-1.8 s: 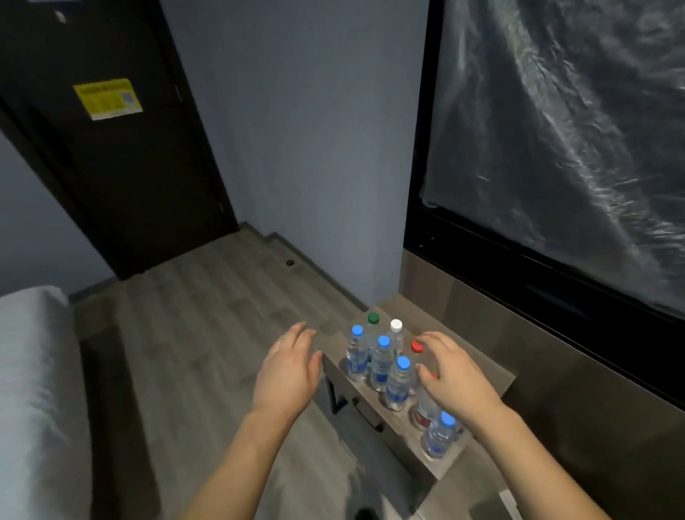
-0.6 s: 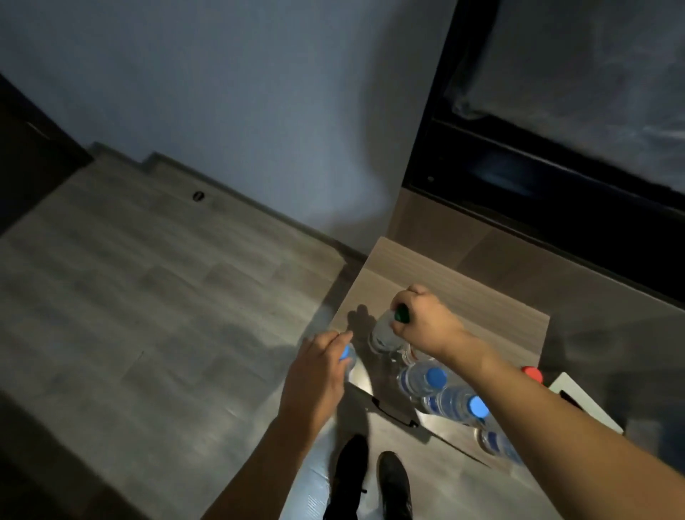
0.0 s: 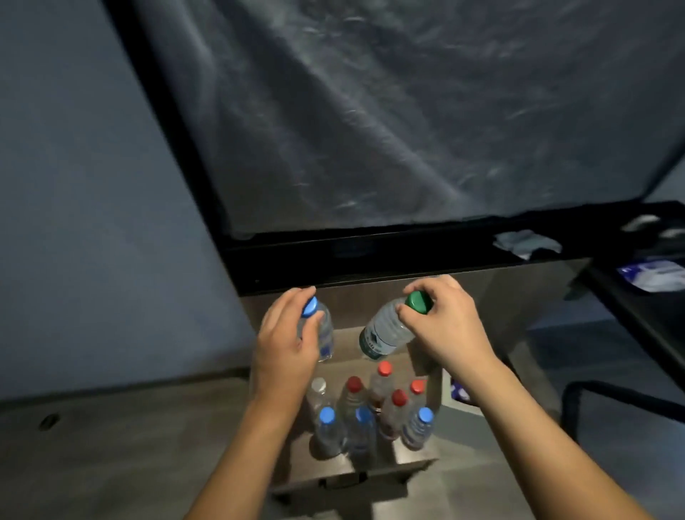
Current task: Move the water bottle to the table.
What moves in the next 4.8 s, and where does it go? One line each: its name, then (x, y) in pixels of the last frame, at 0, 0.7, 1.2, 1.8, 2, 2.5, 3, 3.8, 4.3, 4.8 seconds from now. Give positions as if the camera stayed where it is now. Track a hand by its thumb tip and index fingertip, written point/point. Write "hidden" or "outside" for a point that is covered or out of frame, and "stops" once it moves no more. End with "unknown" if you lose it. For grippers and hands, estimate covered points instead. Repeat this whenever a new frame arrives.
blue-capped water bottle: (320, 330) outside outside outside outside outside outside outside outside outside
green-capped water bottle: (390, 327) outside outside outside outside outside outside outside outside outside
left hand: (314, 316)/(313, 292) outside outside outside outside outside outside outside outside outside
right hand: (401, 308)/(403, 295) outside outside outside outside outside outside outside outside outside

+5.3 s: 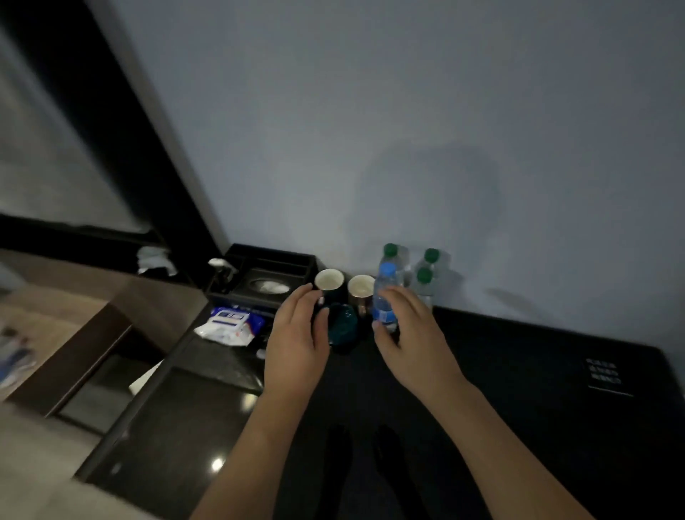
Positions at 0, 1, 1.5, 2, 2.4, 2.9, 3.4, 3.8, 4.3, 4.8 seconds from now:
left hand: (324, 312)/(319, 294) outside outside outside outside outside outside outside outside outside
right hand: (375, 322)/(378, 286) outside outside outside outside outside outside outside outside outside

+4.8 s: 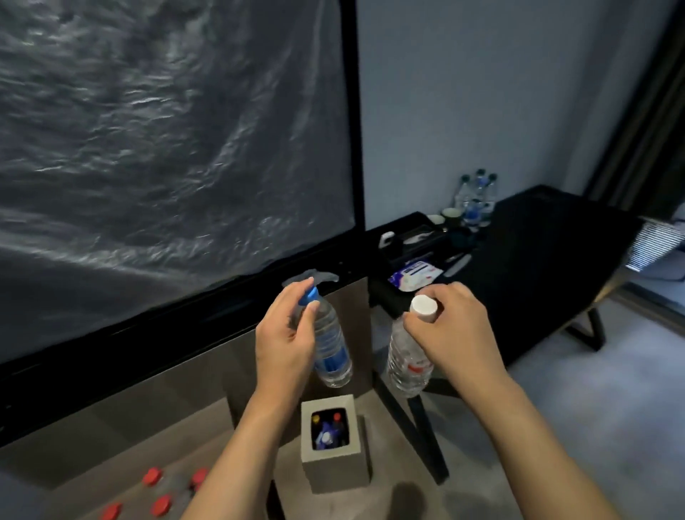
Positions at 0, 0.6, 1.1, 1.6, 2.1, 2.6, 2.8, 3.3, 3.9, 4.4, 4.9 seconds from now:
blue-capped water bottle: (327, 341) (596, 296) outside outside outside (623, 163) (594, 167) (526, 190) (503, 192) stops
white-capped water bottle: (412, 351) outside outside outside outside (646, 157) (603, 157) (509, 175) (502, 172) (502, 172) hidden
left hand: (313, 305)/(313, 279) (616, 250)/(629, 231) outside outside outside (628, 146)/(630, 132) (597, 151)/(595, 139) (529, 175)/(524, 167) (505, 179)/(500, 172) (573, 157)/(561, 151) outside
right hand: (409, 313)/(413, 305) outside outside outside outside (645, 148)/(641, 147) (600, 150)/(593, 149) (507, 169)/(503, 169) (510, 167)/(499, 161) (580, 151)/(565, 140) outside/(675, 171)

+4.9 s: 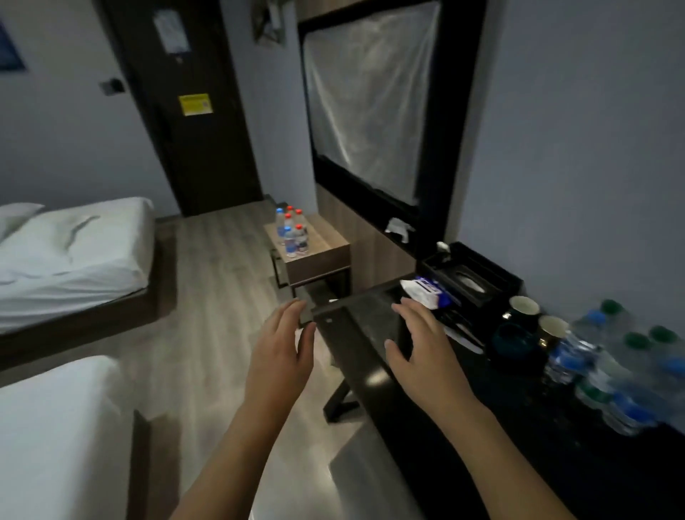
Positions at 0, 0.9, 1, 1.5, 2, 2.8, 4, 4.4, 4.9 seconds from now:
blue-capped water bottle: (280, 223) (280, 223) (280, 223) (280, 223) (280, 223) (280, 223) (260, 201) (256, 164) (281, 160)
red-capped clear bottle: hidden (290, 214) (290, 214) (290, 214) (290, 214) (290, 214) (283, 210) (265, 171) (279, 171)
left hand: (313, 325)/(306, 302) (172, 234)/(171, 226) (173, 221)/(173, 213) (172, 185)/(172, 180) (195, 166)/(196, 162) (260, 177)/(264, 178) (256, 188)/(261, 187) (251, 151)/(255, 147) (277, 143)/(282, 138)
right hand: (386, 338)/(389, 298) (213, 236)/(217, 218) (212, 223)/(215, 205) (202, 190)/(206, 179) (222, 173)/(226, 166) (276, 179)/(284, 176) (282, 202)/(285, 205) (269, 162)/(272, 162) (280, 159)/(283, 157)

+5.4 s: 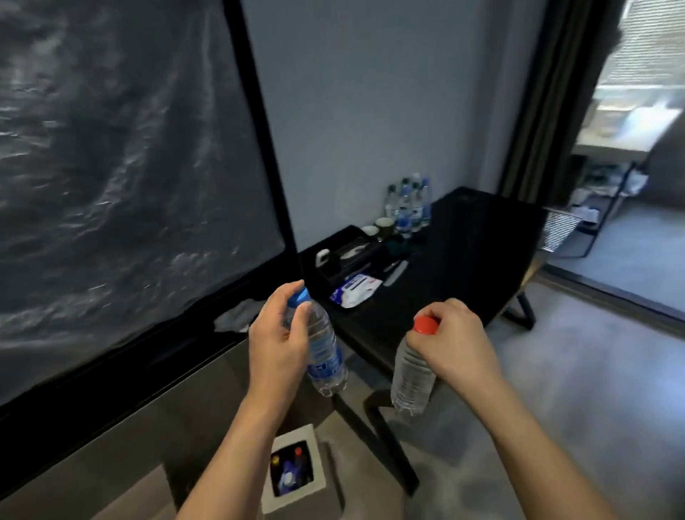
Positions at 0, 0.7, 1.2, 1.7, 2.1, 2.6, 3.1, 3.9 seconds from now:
blue-capped water bottle: (320, 346) (529, 230) (585, 189) (583, 163) (551, 147) (507, 147) (463, 163) (455, 160)
red-capped clear bottle: (414, 370) (572, 271) (619, 222) (606, 189) (565, 167) (486, 175) (427, 189) (426, 190)
left hand: (306, 303)/(306, 281) (534, 204)/(546, 190) (589, 168)/(596, 158) (582, 150)/(588, 142) (542, 143)/(545, 134) (491, 158)/(487, 151) (454, 178)/(449, 171) (440, 178)/(435, 173)
right hand: (409, 332)/(412, 323) (580, 237)/(587, 235) (626, 190)/(634, 187) (612, 162)/(614, 161) (567, 148)/(567, 146) (488, 159)/(484, 158) (428, 174)/(425, 174) (447, 169)/(438, 166)

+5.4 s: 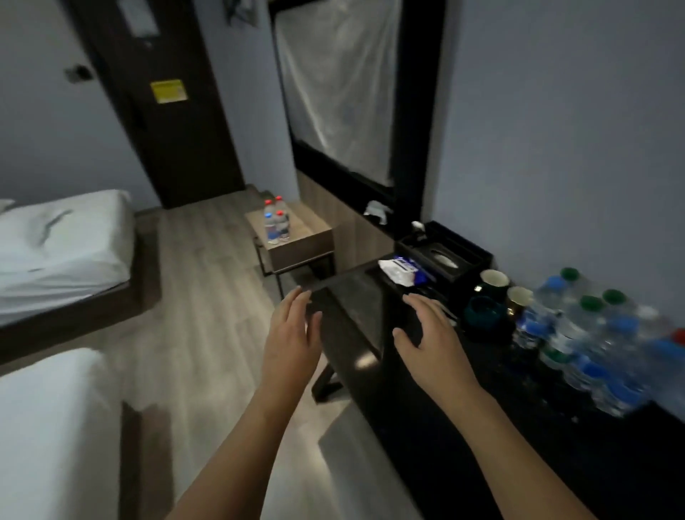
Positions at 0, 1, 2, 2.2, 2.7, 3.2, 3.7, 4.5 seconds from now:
red-capped bottle with red label: (269, 220) (269, 220) (269, 220) (269, 220) (269, 220) (269, 220) (271, 217) (262, 178)
left hand: (319, 314)/(310, 291) (158, 239)/(154, 229) (159, 170)/(159, 165) (170, 166)/(171, 163) (219, 159)/(224, 156) (251, 165)/(259, 162) (251, 178)/(257, 181) (273, 184)/(281, 183)
right hand: (395, 326)/(401, 290) (203, 233)/(207, 214) (188, 175)/(193, 166) (199, 170)/(205, 163) (235, 166)/(245, 161) (251, 180)/(262, 176) (265, 202)/(275, 205) (255, 161)/(261, 161)

